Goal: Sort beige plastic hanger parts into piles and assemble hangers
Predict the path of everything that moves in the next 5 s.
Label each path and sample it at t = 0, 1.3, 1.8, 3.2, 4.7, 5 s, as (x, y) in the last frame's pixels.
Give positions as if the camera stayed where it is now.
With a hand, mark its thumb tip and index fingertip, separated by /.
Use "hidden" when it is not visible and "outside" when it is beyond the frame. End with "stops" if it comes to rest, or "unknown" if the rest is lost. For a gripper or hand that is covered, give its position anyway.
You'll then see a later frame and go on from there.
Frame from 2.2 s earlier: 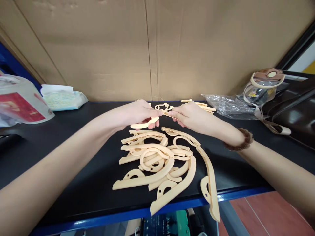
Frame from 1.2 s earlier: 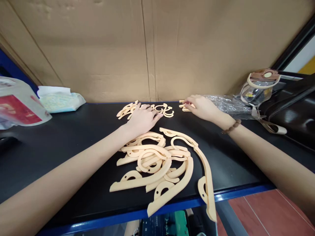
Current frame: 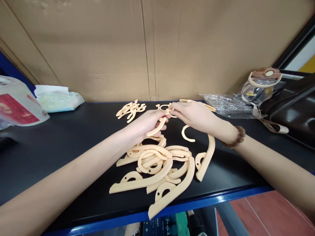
beige folding hanger: (203, 136) (224, 110) (163, 118) (149, 120) (172, 102) (181, 106)
beige hanger clip: (157, 127) (138, 112) hidden hidden hidden hidden
left hand: (166, 113)/(170, 118) (134, 88)/(137, 94) (172, 111)/(174, 117) (167, 110)/(154, 117) (163, 102)/(167, 110) (162, 103)/(163, 111)
right hand: (172, 111)/(172, 112) (195, 87)/(196, 90) (200, 89)/(201, 82) (194, 96)/(192, 102) (177, 101)/(174, 97) (178, 105)/(173, 103)

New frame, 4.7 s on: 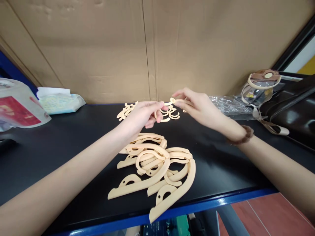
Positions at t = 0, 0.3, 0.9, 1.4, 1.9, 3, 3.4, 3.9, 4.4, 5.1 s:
beige folding hanger: (173, 104) (181, 107) (202, 129) (220, 116) (175, 99) (167, 113) (174, 116) (198, 103) hidden hidden
beige folding hanger: (149, 141) (149, 141) (149, 141) (149, 141) (149, 141) (149, 141) (149, 141) (149, 141) (147, 137) (171, 106)
beige hanger hook: (165, 115) (164, 115) (169, 115) (174, 101) hidden hidden hidden hidden hidden hidden
beige hanger clip: hidden hidden hidden hidden (157, 121) (155, 118) (154, 114) (133, 108) hidden hidden
left hand: (164, 104)/(168, 111) (163, 105)/(164, 112) (168, 107)/(165, 120) (172, 101)/(166, 109) (163, 101)/(174, 119) (161, 118)/(165, 122) (156, 116)/(158, 123) (131, 110)/(129, 108) (143, 107)/(143, 109) (154, 104)/(153, 108)
right hand: (178, 103)/(174, 98) (179, 106)/(174, 105) (179, 107)/(180, 117) (190, 95)/(188, 100) (195, 91)/(195, 91) (176, 114)/(174, 115) (179, 113)/(178, 120) (199, 100)/(197, 97) (158, 134)/(161, 136) (179, 98)/(178, 103)

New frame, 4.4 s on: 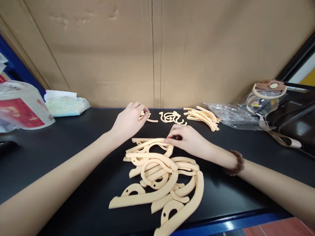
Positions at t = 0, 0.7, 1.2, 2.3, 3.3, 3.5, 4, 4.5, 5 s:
beige folding hanger: (153, 144) (179, 113) (182, 107) (205, 146) (217, 95) (195, 96) (162, 113) (163, 116) (163, 111)
beige hanger clip: hidden hidden (149, 129) (164, 126) (137, 126) hidden hidden hidden hidden
left hand: (148, 112)/(147, 114) (159, 110)/(158, 114) (162, 115)/(160, 120) (167, 126)/(163, 135) (169, 111)/(175, 120) (159, 99)/(177, 114) (166, 117)/(166, 116) (173, 116)/(171, 122) (170, 124)/(171, 126)
right hand: (163, 141)/(165, 143) (185, 104)/(184, 109) (191, 104)/(197, 112) (176, 125)/(175, 128) (252, 66)/(244, 76) (225, 85)/(222, 87) (184, 113)/(185, 112) (179, 122)/(176, 123) (198, 106)/(197, 105)

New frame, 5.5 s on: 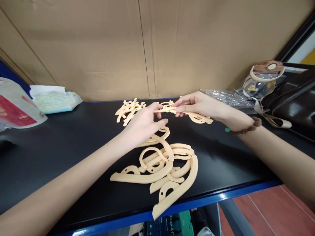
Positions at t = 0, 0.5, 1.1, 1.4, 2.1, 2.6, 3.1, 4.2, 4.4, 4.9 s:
beige folding hanger: (180, 111) (187, 106) (230, 108) (217, 102) (169, 103) (172, 110) (200, 91) hidden hidden hidden
beige folding hanger: (157, 163) (157, 163) (157, 163) (157, 163) (157, 163) (157, 163) (157, 163) (168, 136) (191, 121) (208, 137)
beige hanger hook: (161, 111) (163, 115) (162, 94) hidden hidden hidden hidden hidden hidden hidden
beige hanger clip: hidden hidden hidden hidden (159, 116) (160, 114) (146, 96) hidden hidden hidden
beige hanger clip: hidden hidden hidden hidden hidden hidden hidden (169, 113) (149, 105) (160, 120)
left hand: (167, 121)/(164, 110) (168, 109)/(168, 120) (167, 95)/(164, 105) (165, 85)/(168, 97) (164, 109)/(166, 113) (162, 111)/(162, 120) (147, 100)/(146, 105) (164, 99)/(167, 107) (155, 99)/(155, 103) (169, 112)/(171, 121)
right hand: (173, 112)/(170, 109) (175, 103)/(173, 104) (200, 72)/(193, 86) (206, 70)/(200, 78) (177, 104)/(177, 103) (175, 109)/(176, 115) (201, 91)/(198, 97) (167, 103)/(177, 116) (174, 94)/(184, 108) (173, 113)/(176, 116)

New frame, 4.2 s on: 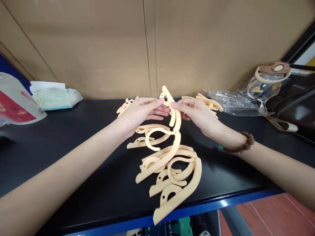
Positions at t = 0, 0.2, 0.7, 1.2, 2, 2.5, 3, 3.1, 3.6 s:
beige folding hanger: (170, 138) (194, 122) (212, 139) (227, 129) (204, 107) (167, 100) (160, 101) stops
beige hanger clip: (171, 113) (150, 104) (161, 119) (167, 115) hidden hidden hidden hidden hidden
left hand: (167, 98)/(169, 107) (156, 98)/(157, 103) (171, 112)/(173, 121) (169, 119)/(168, 126) (165, 93)/(176, 109) (165, 91)/(171, 109) (168, 104)/(160, 111) (167, 102)/(158, 111) (169, 102)/(156, 106)
right hand: (169, 103)/(180, 116) (177, 93)/(187, 108) (175, 113)/(177, 116) (175, 113)/(182, 125) (207, 62)/(203, 80) (196, 83)/(196, 84) (186, 103)/(185, 100) (183, 111)/(178, 103) (168, 138)/(161, 95)

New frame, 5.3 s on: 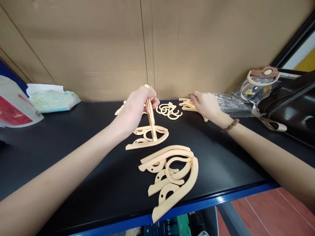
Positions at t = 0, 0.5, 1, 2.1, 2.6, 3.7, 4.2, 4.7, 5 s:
beige folding hanger: (150, 110) (170, 98) (177, 106) (205, 115) (216, 117) (167, 106) (169, 113) (186, 101) (201, 95)
beige hanger hook: hidden (154, 115) (163, 124) (172, 103) (168, 97) hidden hidden hidden hidden
beige hanger clip: hidden hidden hidden hidden hidden (150, 114) (159, 116) (151, 106) (135, 103)
left hand: (153, 90)/(151, 103) (161, 94)/(164, 106) (170, 104)/(168, 116) (179, 96)/(179, 103) (172, 95)/(169, 104) (156, 111)/(157, 112) (167, 113)/(167, 117) (153, 107)/(157, 106) (132, 105)/(135, 89)
right hand: (193, 96)/(190, 98) (174, 102)/(172, 105) (173, 108)/(168, 107) (190, 100)/(185, 102) (188, 97)/(192, 105) (180, 103)/(184, 104) (175, 112)/(173, 116) (188, 101)/(186, 104) (203, 97)/(197, 94)

